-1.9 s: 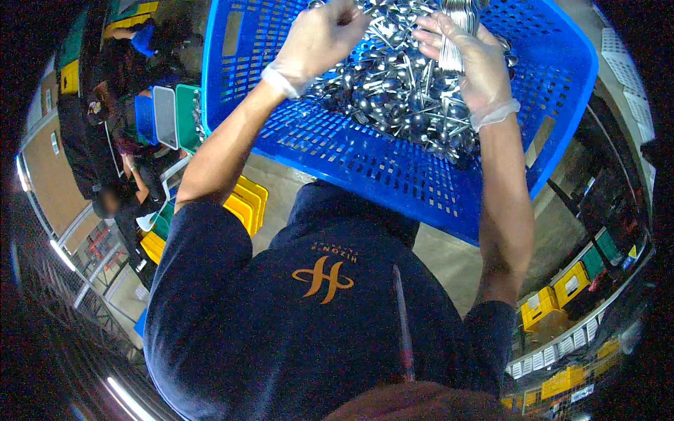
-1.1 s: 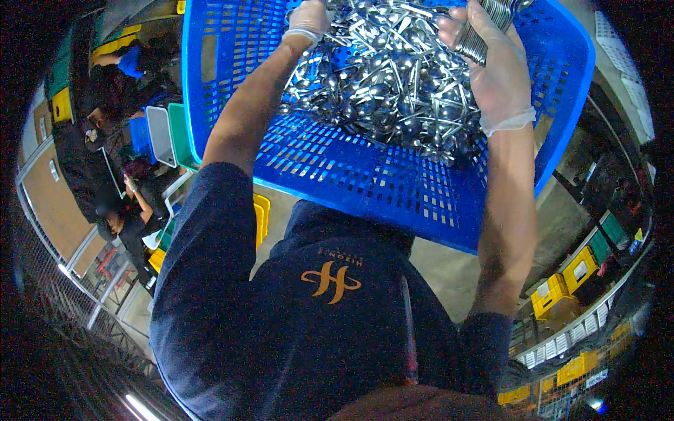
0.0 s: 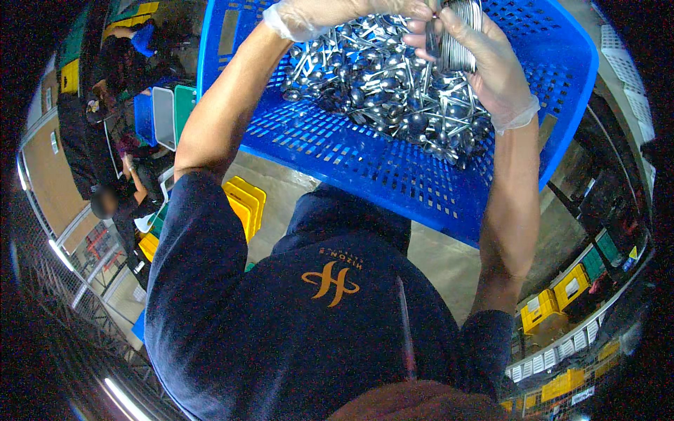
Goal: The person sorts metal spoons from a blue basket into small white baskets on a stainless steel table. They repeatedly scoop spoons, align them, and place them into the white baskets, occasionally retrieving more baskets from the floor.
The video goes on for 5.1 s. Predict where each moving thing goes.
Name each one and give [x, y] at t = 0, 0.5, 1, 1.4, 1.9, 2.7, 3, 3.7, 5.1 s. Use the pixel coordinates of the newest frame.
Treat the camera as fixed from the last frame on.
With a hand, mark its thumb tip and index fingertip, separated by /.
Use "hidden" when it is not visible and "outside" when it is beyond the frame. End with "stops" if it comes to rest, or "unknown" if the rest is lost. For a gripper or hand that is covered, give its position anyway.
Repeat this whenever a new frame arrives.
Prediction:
bundle of metal spoons: [459, 32] [474, 32] [455, 24] [502, 24] [508, 24] [495, 23] [492, 24] [443, 24] [435, 25]
left hand: [424, 12]/[431, 10] [354, 46]/[351, 45] outside [375, 82]/[375, 70] [313, 86]/[311, 82] [328, 63]/[330, 59] [291, 72]/[289, 72] [341, 36]/[353, 37] [299, 59]/[293, 55]
right hand: [442, 6]/[422, 5] [464, 6]/[450, 5] [438, 8]/[430, 5] [488, 9]/[479, 1] [497, 8]/[494, 1] [484, 7]/outside [481, 4]/outside [427, 33]/[421, 26] [414, 30]/[406, 27]

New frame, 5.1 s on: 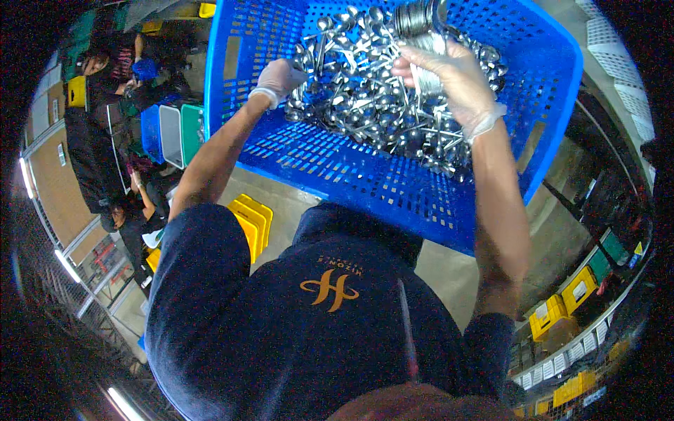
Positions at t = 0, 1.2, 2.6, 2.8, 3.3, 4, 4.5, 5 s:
bundle of metal spoons: [424, 44] [440, 241] hidden hidden hidden hidden hidden hidden
left hand: [302, 78]/[296, 74] [458, 186]/[468, 167] unknown
right hand: [404, 51]/[398, 48] [436, 242]/[409, 223] unknown

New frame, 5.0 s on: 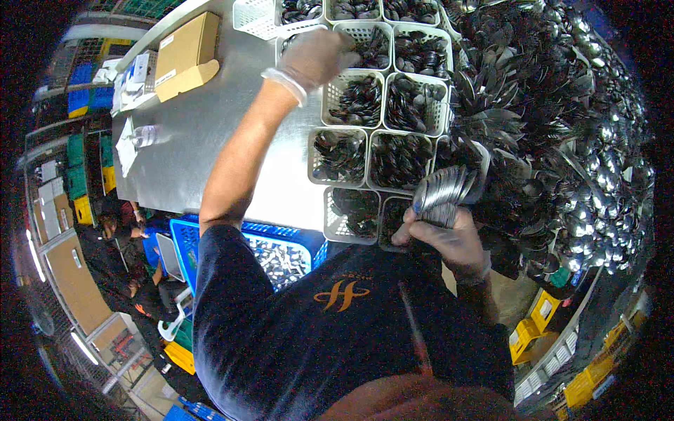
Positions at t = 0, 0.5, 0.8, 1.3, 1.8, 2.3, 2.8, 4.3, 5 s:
bundle of metal spoons: [442, 198] [426, 179] [353, 49] [369, 44] [338, 68] hidden hidden hidden hidden
left hand: [347, 55]/[345, 51] [447, 188]/[462, 153] [366, 24]/outside [372, 40]/[371, 28] [316, 116]/[320, 96] [503, 294]/[500, 265] [576, 245]/[568, 225] [383, 318]/[385, 309] [414, 337]/[418, 328]
right hand: [408, 229]/[405, 218] [397, 204]/[389, 195] [449, 207]/[453, 167] [460, 220]/[473, 178] [428, 242]/[427, 195] [439, 276]/[424, 253] [433, 295]/[425, 284] [413, 324]/[410, 320] [385, 355]/[383, 351]

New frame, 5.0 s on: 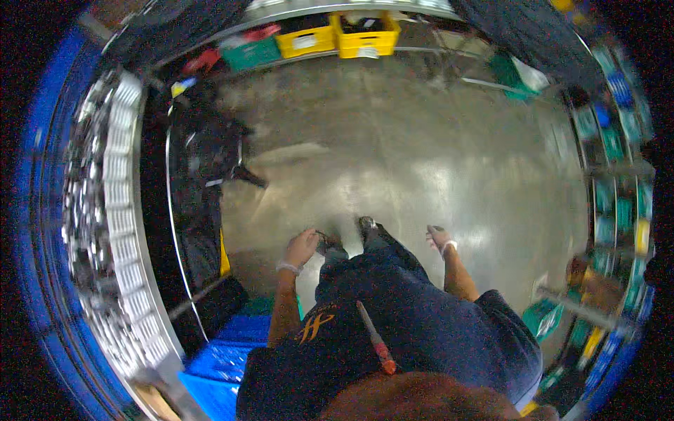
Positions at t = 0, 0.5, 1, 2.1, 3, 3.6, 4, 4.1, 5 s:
stack of white plastic baskets: hidden hidden hidden [547, 77] [519, 79] [530, 79] [549, 89] [559, 96] [588, 139]
left hand: [317, 236]/[313, 230] [343, 209]/[337, 208] [330, 196]/[326, 192] [524, 97]/[514, 91] [508, 80]/[503, 70] [516, 75]/[518, 71] [530, 87]/[534, 82] [540, 91]/[543, 88] [570, 120]/[575, 138]
right hand: [426, 226]/[427, 228] [434, 256]/[427, 262] [456, 215]/[451, 218] [499, 190]/[492, 189] [517, 143]/[515, 156] [521, 138]/[517, 146] [539, 134]/[535, 139] [548, 125]/[546, 133] [551, 133]/[545, 138]

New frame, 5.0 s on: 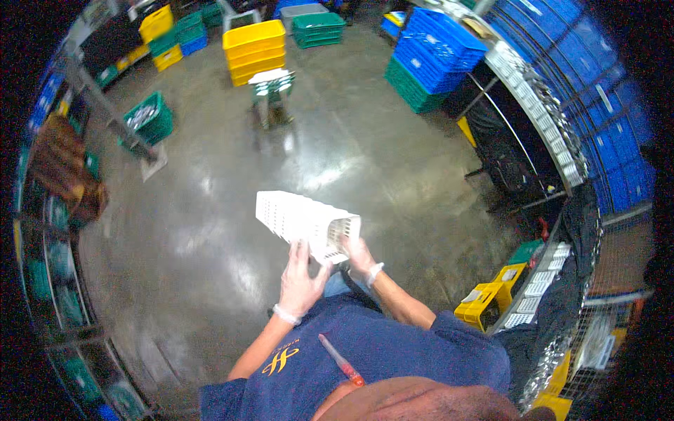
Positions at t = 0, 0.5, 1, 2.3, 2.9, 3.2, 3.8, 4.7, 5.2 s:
stack of white plastic baskets: [305, 223] [427, 172] [461, 80] [498, 19] [484, 29] stops
white perforated basket: hidden hidden hidden [519, 71] [523, 70] [520, 60] [505, 40] [493, 42] [496, 44]
cream perforated basket: hidden hidden hidden [527, 78] [531, 76] [527, 65] [511, 45] [499, 51] [503, 43]
left hand: [325, 264]/[304, 237] [393, 197]/[419, 158] [432, 109]/[454, 89] [485, 30]/[482, 13] [479, 39]/[470, 24] [479, 38]/[472, 23] [506, 45]/[506, 38] [485, 49]/[486, 40] [481, 50]/[474, 45]
right hand: [339, 236]/[333, 236] [449, 219]/[435, 211] [500, 127]/[492, 128] [528, 76]/[528, 80] [530, 76]/[530, 77] [527, 66]/[526, 68] [515, 46]/[514, 48] [496, 53]/[498, 58] [499, 37]/[498, 35]

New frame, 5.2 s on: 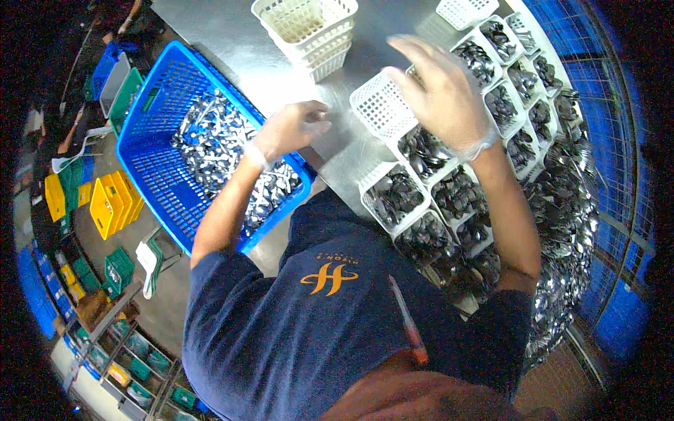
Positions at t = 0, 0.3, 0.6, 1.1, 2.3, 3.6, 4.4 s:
stack of white plastic baskets: [310, 34] [295, 32] [338, 47] [319, 211] [297, 187] [276, 148] [219, 168]
off-white perforated basket: hidden hidden hidden [456, 248] [345, 124] stops
white slotted basket: hidden hidden hidden hidden [380, 194] [340, 148] [466, 145]
left hand: [327, 136]/[315, 89] [316, 70]/[288, 31] [354, 75]/outside [329, 223]/[385, 197] [347, 225]/[396, 209] [342, 183]/[340, 94] [267, 192]/[253, 125]
right hand: [391, 70]/[395, 41] [283, 47]/[309, 30] [320, 78]/[339, 74] [413, 281]/[407, 224] [331, 256]/[329, 205] [318, 218]/[343, 203] [414, 219]/[406, 177]

